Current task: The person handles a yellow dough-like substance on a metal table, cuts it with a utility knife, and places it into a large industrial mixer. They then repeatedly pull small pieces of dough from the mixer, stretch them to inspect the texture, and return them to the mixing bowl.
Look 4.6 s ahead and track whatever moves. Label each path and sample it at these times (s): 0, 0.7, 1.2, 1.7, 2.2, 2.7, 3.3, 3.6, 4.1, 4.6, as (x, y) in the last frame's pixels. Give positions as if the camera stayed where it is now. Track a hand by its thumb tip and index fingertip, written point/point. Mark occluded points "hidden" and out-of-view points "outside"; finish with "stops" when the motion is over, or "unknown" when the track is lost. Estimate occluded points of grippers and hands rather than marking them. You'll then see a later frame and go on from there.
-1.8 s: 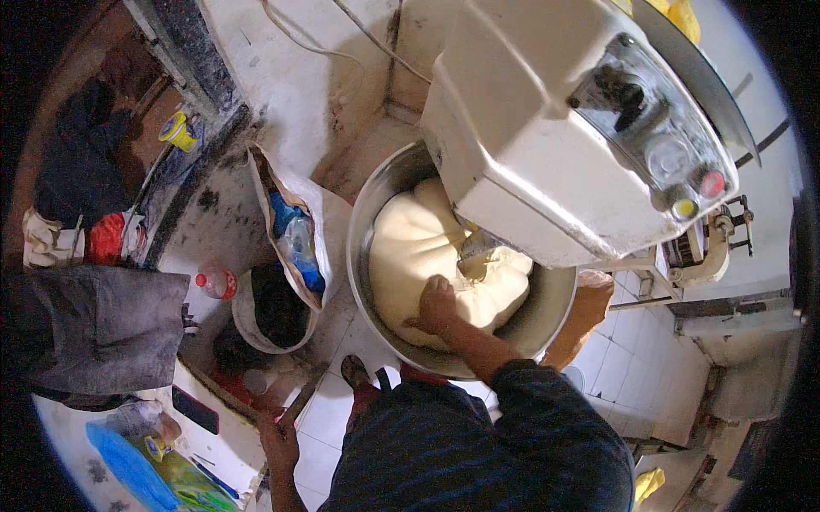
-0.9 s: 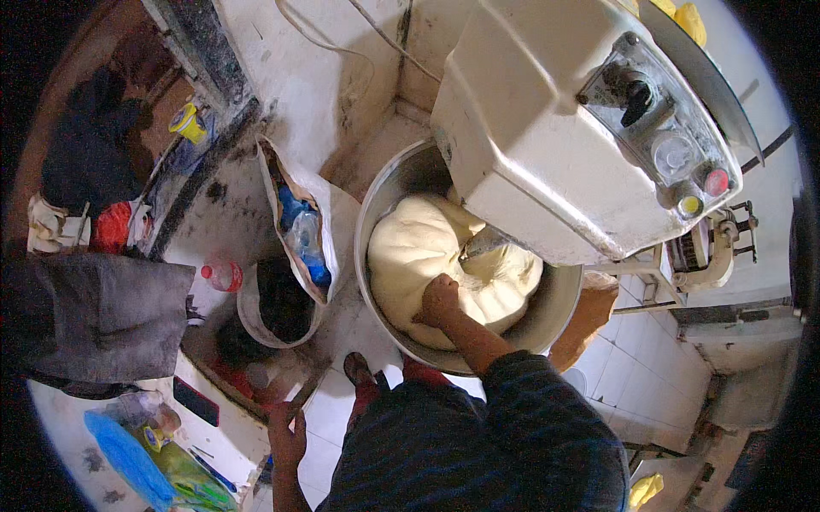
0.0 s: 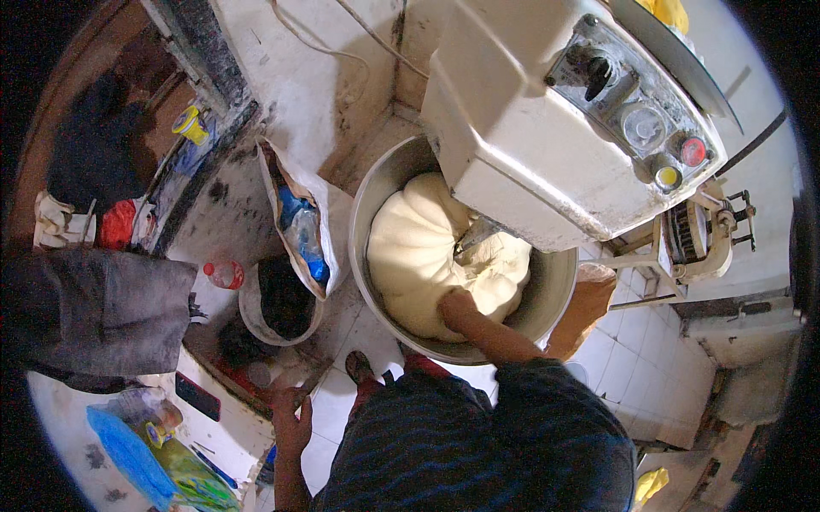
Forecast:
large mass of pale yellow dough: (441, 260) (443, 258) (459, 238) (459, 250) stops
small piece of dough: hidden hidden hidden hidden (495, 310) (394, 362) (444, 370) (420, 353) (445, 371) (460, 352)
left hand: (305, 400)/(301, 393) (314, 417)/(308, 411) (337, 426)/(328, 418) (291, 418)/(286, 405) (304, 389)/(306, 377) (386, 337)/(389, 312) (459, 372)/(452, 358) (436, 353)/(424, 340) (444, 376)/(437, 336) (396, 341)/(391, 307)
right hand: (447, 311)/(450, 309) (420, 303)/(430, 281) (496, 291)/(501, 278) (522, 283)/(531, 272) (480, 321)/(496, 298) (468, 377)/(425, 369) (450, 379)/(494, 318) (440, 377)/(485, 313) (472, 373)/(476, 335) (472, 354)/(459, 342)

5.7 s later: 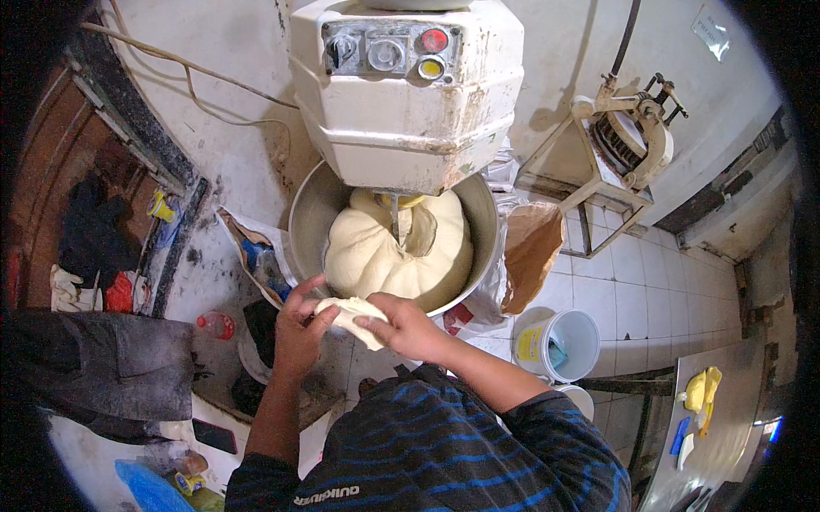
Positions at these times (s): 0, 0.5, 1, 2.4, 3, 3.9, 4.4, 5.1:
small piece of dough: (354, 317) (360, 297) (362, 329) (369, 294) (367, 327) (348, 297) (376, 301) (381, 322)
left hand: (331, 307)/(325, 281) (332, 296)/(345, 286) (364, 328)/(337, 283) (328, 302)/(342, 301) (362, 334)/(350, 293) (313, 287)/(336, 279) (336, 302)/(353, 297) (361, 318)/(378, 308)
right hand: (362, 316)/(362, 304) (388, 290)/(381, 286) (370, 299)/(374, 261) (392, 262)/(379, 258) (367, 304)/(359, 278) (409, 276)/(388, 286) (402, 251)/(383, 259) (411, 258)/(361, 289)

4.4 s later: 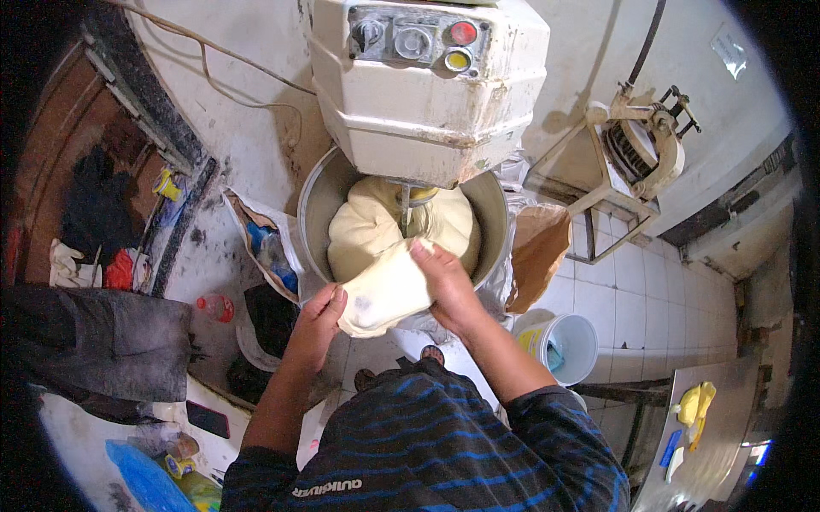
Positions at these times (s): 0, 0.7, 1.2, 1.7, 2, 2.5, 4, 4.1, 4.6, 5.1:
large mass of pale yellow dough: (402, 227) (402, 227) (402, 227) (402, 227) (402, 227) (398, 246) stops
small piece of dough: (386, 291) (390, 311) (378, 313) (392, 309) (445, 238) hidden hidden hidden hidden hidden
left hand: (345, 289)/(361, 284) (369, 306)/(387, 298) (363, 320)/(373, 307) (295, 360)/(287, 339) (277, 367)/(277, 355) (278, 374)/(277, 368) (289, 384)/(286, 378) stops
right hand: (416, 242)/(396, 248) (425, 249)/(371, 277) (405, 278)/(382, 283) (398, 321)/(381, 277) (448, 245)/(455, 232) (393, 293)/(411, 280) (418, 295)/(412, 285) (412, 293)/(410, 288) (396, 285)/(393, 272) (427, 286)/(425, 273)

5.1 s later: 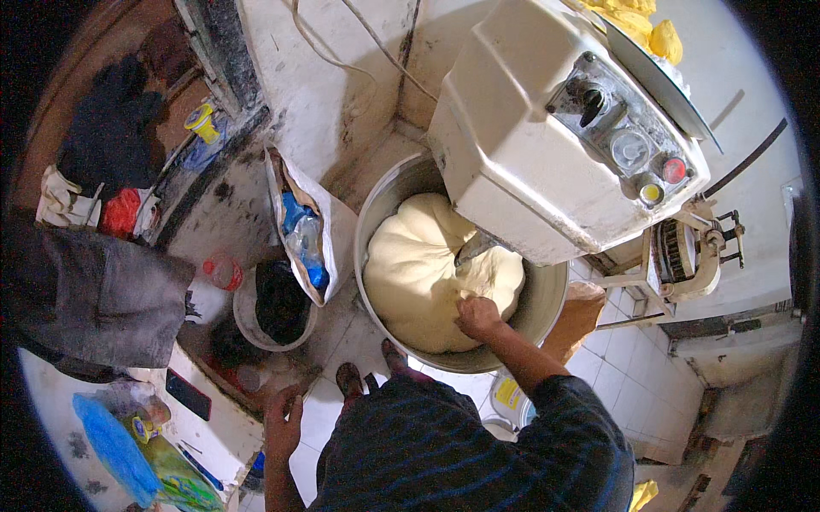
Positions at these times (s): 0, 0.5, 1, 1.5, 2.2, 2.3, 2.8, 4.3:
right hand: (456, 327)/(458, 312) (469, 325)/(468, 321) (423, 314)/(429, 305) (429, 309)/(441, 295) (446, 326)/(453, 311) (446, 319)/(458, 304) (497, 299)/(506, 288) (491, 307)/(499, 300)

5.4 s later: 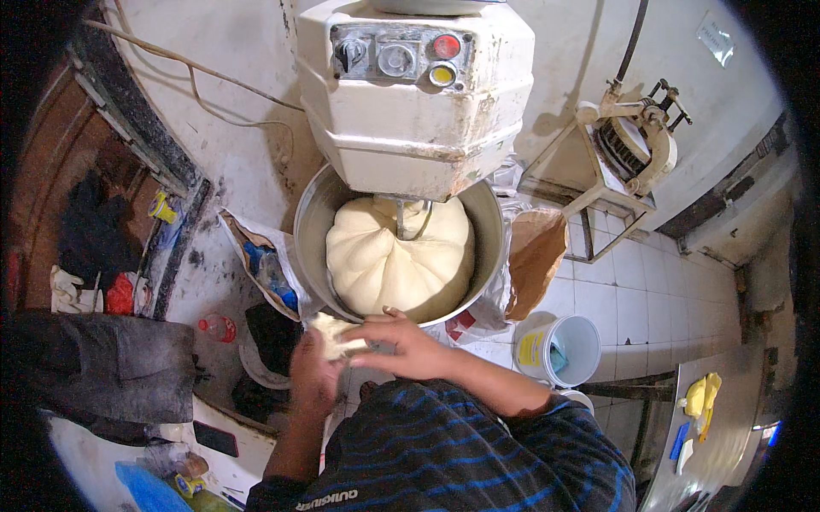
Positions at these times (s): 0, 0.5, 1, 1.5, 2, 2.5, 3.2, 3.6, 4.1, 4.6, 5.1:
small piece of dough: (336, 337) (353, 322) (361, 315) (336, 327) (344, 335) (358, 338) (346, 331) (342, 335) (360, 341) (347, 315) (346, 311)
left hand: (308, 329)/(327, 320) (354, 332)/(349, 323) (318, 322)/(349, 317) (301, 326)/(319, 312) (334, 338)/(336, 326) (359, 348)/(349, 332) (322, 323)/(338, 309) (316, 316)/(338, 305) (360, 345)/(355, 330) (337, 331)/(348, 318) (329, 319)/(332, 307)
right hand: (359, 364)/(354, 341) (366, 313)/(360, 300) (369, 310)/(374, 306) (352, 305)/(353, 315) (353, 322)/(345, 320) (361, 312)/(356, 291) (420, 278)/(379, 243) (394, 314)/(385, 261) (364, 329)/(359, 308) (361, 303)/(349, 306) (389, 284)/(378, 285)

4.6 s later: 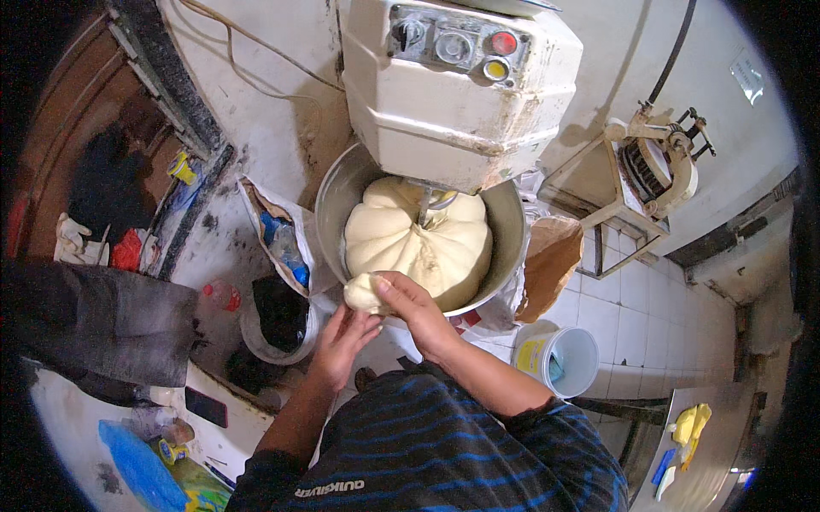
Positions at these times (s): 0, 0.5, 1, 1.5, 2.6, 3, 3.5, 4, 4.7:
small piece of dough: (366, 293) (364, 290) (363, 315) (368, 299) (374, 309) (378, 307) (369, 312) (364, 319) (359, 296)
left hand: (353, 309)/(364, 297) (347, 295)/(351, 284) (363, 310)/(357, 306) (364, 311)/(372, 296) (326, 301)/(355, 299) (355, 317)/(377, 306) (370, 326)/(370, 306) (354, 324)/(345, 296) (331, 298)/(342, 281)
right hand: (383, 282)/(369, 284) (412, 268)/(399, 268) (373, 302)/(371, 280) (379, 292)/(372, 289) (382, 303)/(390, 296) (384, 306)/(392, 294) (410, 277)/(393, 261) (368, 327)/(362, 317) (414, 289)/(397, 278)

